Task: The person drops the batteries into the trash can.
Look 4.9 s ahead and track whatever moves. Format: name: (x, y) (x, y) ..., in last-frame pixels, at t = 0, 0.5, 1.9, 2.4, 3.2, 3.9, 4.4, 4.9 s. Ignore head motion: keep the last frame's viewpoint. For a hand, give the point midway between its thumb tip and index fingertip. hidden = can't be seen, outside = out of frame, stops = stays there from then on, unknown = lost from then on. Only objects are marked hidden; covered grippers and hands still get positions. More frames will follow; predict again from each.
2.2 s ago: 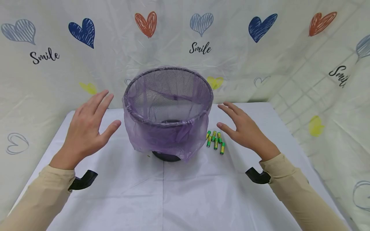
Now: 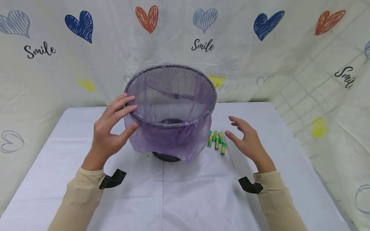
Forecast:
right hand: (233, 125) (234, 129) (233, 134) (231, 142) (228, 148) stops

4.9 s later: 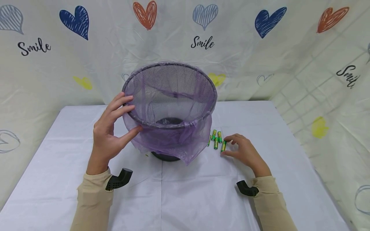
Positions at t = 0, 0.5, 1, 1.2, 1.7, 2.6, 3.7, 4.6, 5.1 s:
green and yellow battery: (224, 146) (224, 143) (227, 139) (227, 139) (229, 135) (229, 130) (229, 122) (228, 115) (226, 110)
right hand: (228, 147) (228, 145) (232, 140) (233, 139) (234, 137) (235, 132) (235, 124) (234, 117) (232, 112)

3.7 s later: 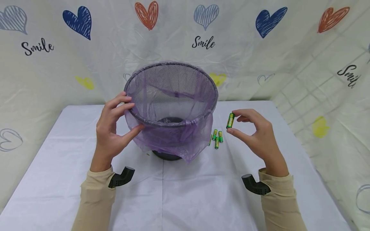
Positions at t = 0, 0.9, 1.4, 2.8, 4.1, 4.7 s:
green and yellow battery: (230, 121) (229, 114) (227, 109) (220, 99) (212, 96) (211, 97)
right hand: (236, 123) (235, 116) (233, 111) (225, 101) (216, 97) (216, 99)

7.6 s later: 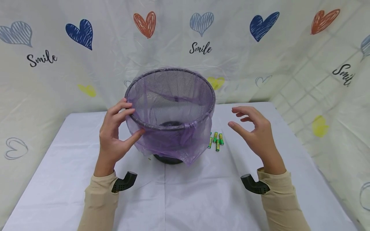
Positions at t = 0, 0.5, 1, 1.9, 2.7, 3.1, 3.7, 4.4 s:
right hand: (237, 118) (237, 121) (238, 124) (237, 128) (235, 131) (233, 132) (232, 134) (229, 135)

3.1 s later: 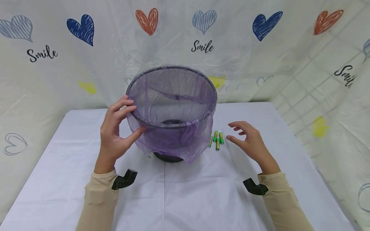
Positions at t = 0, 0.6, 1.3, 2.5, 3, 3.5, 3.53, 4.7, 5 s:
right hand: (234, 131) (232, 133) (229, 135) stops

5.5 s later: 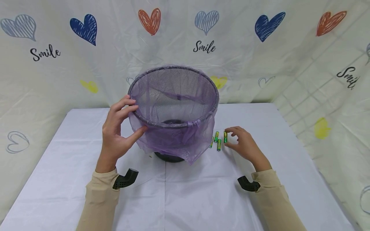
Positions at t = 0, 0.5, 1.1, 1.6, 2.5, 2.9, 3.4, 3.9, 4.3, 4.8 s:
green and yellow battery: (225, 137) (226, 136) (227, 135) (228, 133) (230, 129) (231, 128) (231, 127) (231, 125) (230, 124) (230, 122)
right hand: (230, 138) (231, 137) (232, 136) (233, 135) (236, 131) (237, 130) (237, 129) (237, 128) (236, 127) (236, 125)

